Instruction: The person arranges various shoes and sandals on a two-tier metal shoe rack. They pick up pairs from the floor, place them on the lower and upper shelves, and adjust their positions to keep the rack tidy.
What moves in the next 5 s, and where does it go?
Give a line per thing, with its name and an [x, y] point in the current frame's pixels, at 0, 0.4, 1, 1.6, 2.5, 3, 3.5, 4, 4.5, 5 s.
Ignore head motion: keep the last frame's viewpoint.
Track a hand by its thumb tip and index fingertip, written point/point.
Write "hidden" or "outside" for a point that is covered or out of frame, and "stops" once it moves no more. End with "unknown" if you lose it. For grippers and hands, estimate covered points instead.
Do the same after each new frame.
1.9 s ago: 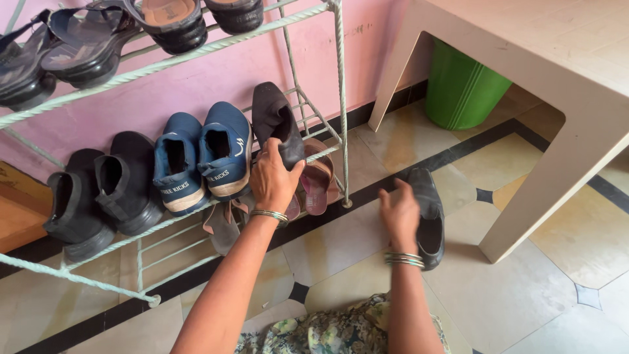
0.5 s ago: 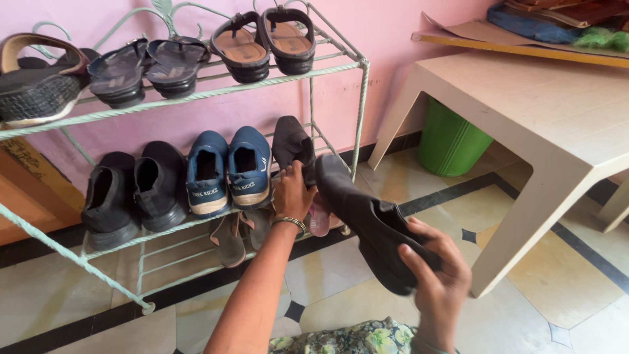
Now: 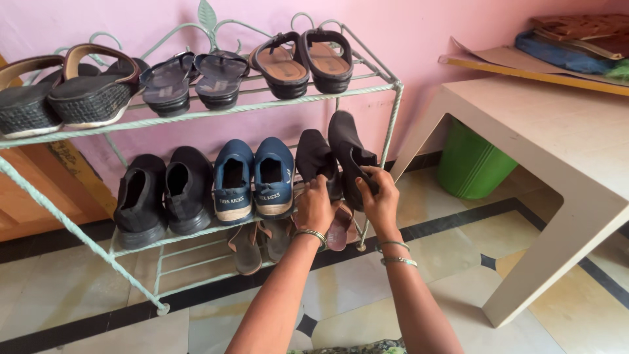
dark leather loafer: [351, 157] [349, 155] [345, 154] [341, 156] [336, 158] [333, 157] [316, 156] [307, 172] stops
left hand: [340, 203]/[324, 182] [339, 201]/[324, 181] [340, 208]/[324, 190] [325, 205]/[315, 183] [326, 210]/[313, 184] [314, 226]/[304, 193] [271, 263]/[264, 229] [251, 259]/[240, 228] [257, 262]/[250, 234] [258, 263]/[255, 239]
right hand: [359, 178]/[368, 176] [348, 183]/[369, 168] [346, 200]/[359, 157] [343, 203]/[336, 166] [342, 205]/[336, 167] [336, 205]/[337, 165] [345, 190]/[334, 159] [318, 153]/[322, 160] [310, 182]/[315, 151] [318, 175]/[322, 161]

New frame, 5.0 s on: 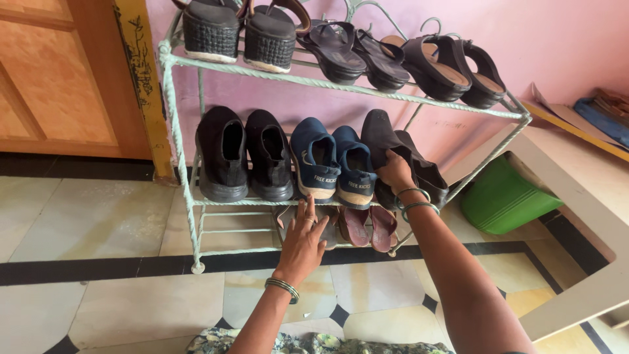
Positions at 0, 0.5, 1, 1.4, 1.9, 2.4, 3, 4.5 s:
right hand: [376, 173]/[383, 160] [374, 171]/[378, 149] [375, 181]/[391, 159] [379, 178]/[388, 159] [382, 174]/[383, 152] [379, 181]/[380, 153] [378, 178]/[382, 152] [380, 189]/[394, 170]

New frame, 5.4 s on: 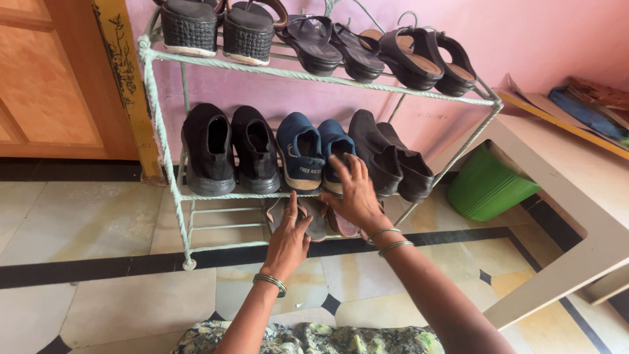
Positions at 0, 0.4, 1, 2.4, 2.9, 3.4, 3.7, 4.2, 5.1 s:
blue slip-on sneaker: [336, 150] [340, 155] [340, 154] [341, 163] stops
maroon sandal with tan strap: [343, 225] hidden hidden [344, 222] [333, 248] [330, 247] [330, 239] [379, 268] [408, 263]
maroon sandal with tan strap: [374, 220] [374, 220] [374, 220] [374, 220] [374, 220] [373, 224] [361, 237] [423, 272] [445, 267]
left hand: [306, 238]/[311, 219] [305, 237]/[309, 217] [298, 227]/[298, 210] [332, 269]/[323, 260] [312, 259]/[311, 253] [304, 252]/[308, 253] [304, 250]/[309, 251] [354, 277]/[355, 269] [395, 279]/[391, 276]
right hand: [325, 195]/[335, 159] [329, 200]/[329, 170] [328, 199]/[329, 168] [351, 236]/[341, 240] [336, 258]/[324, 273] [367, 241]/[363, 242] [344, 270]/[342, 263] [401, 289]/[397, 287] [435, 290]/[440, 285]

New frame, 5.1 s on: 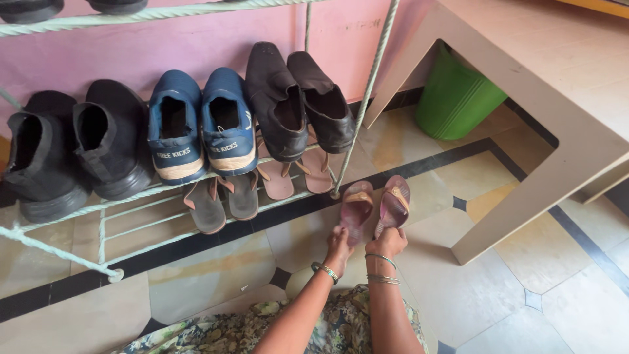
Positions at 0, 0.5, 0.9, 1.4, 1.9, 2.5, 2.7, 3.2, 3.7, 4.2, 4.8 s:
dusty pink flip-flop: [276, 179] [276, 179] [278, 187] [283, 189] [280, 208] [277, 259] [278, 248] [277, 237] [266, 231] stops
dusty pink flip-flop: [316, 170] [316, 170] [314, 177] [315, 179] [314, 178] [338, 218] [316, 226] [309, 226] stops
grey flip-flop: [205, 206] [205, 206] [205, 206] [205, 206] [205, 206] [205, 206] [205, 206] [205, 206] [205, 206] [196, 214] [206, 220]
grey flip-flop: [242, 196] [242, 196] [242, 196] [242, 196] [242, 196] [242, 196] [242, 196] [242, 196] [242, 196] [237, 200] [243, 214]
left hand: [345, 230]/[343, 227] [282, 200]/[271, 188] [280, 201]/[278, 196] [282, 207]/[283, 209] [271, 238]/[273, 240] [256, 280]/[256, 286] [264, 275]/[267, 278] [267, 265]/[262, 257] [209, 238]/[202, 226] [207, 242]/[204, 234] [214, 250]/[212, 253]
right hand: [389, 231]/[395, 225] [330, 195]/[327, 189] [327, 193]/[324, 191] [328, 193]/[324, 197] [330, 195]/[330, 199] [373, 215]/[368, 217] [344, 235]/[343, 239] [332, 234]/[340, 234] [253, 224]/[250, 214] [256, 215]/[252, 216] [254, 247]/[256, 238]

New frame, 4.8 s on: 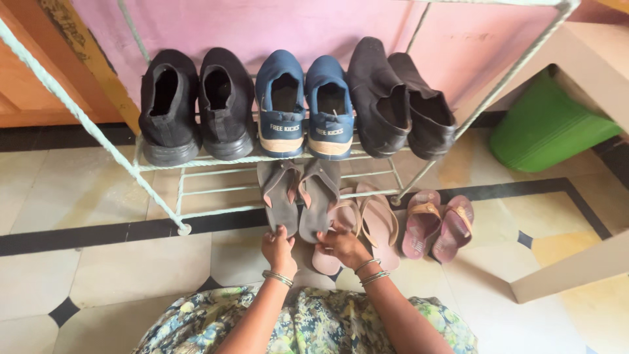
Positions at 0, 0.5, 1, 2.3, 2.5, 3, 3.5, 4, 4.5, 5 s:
grey flip-flop: [280, 198] [333, 210] [356, 239] [338, 256] stops
grey flip-flop: [317, 200] [368, 222] [414, 241] [415, 255] stops
left hand: [282, 227]/[279, 229] [309, 244]/[308, 236] [324, 258]/[325, 244] [140, 222]/[167, 197] [134, 218]/[164, 190] [151, 213]/[186, 188] [176, 202]/[209, 184] [208, 205]/[236, 192] [207, 206]/[235, 193] [174, 205]/[211, 183]
right hand: [322, 233]/[323, 225] [351, 265]/[353, 257] [384, 259]/[383, 256] [349, 248]/[353, 238] [299, 242]/[299, 233] [256, 161]/[251, 122] [267, 147]/[268, 117] [272, 153]/[277, 123] [268, 171]/[275, 122] [289, 18]/outside

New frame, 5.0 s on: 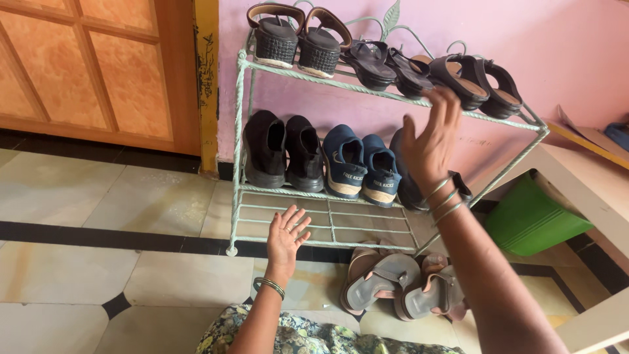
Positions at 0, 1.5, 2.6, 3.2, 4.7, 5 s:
navy thong sandal: [409, 74] [373, 176] [339, 266] [342, 278] stops
navy thong sandal: [370, 65] [370, 65] [370, 65] [370, 65] [382, 64] [379, 85]
left hand: [276, 215]/[296, 206] [337, 244]/[332, 220] [319, 297]/[319, 286] [342, 245]/[341, 237] [388, 113]/[370, 86] [370, 134]/[364, 118]
right hand: [408, 119]/[424, 94] [359, 224]/[374, 218] [337, 300]/[342, 298] [459, 119]/[470, 113] [373, 103]/[393, 83] [369, 156]/[388, 128]

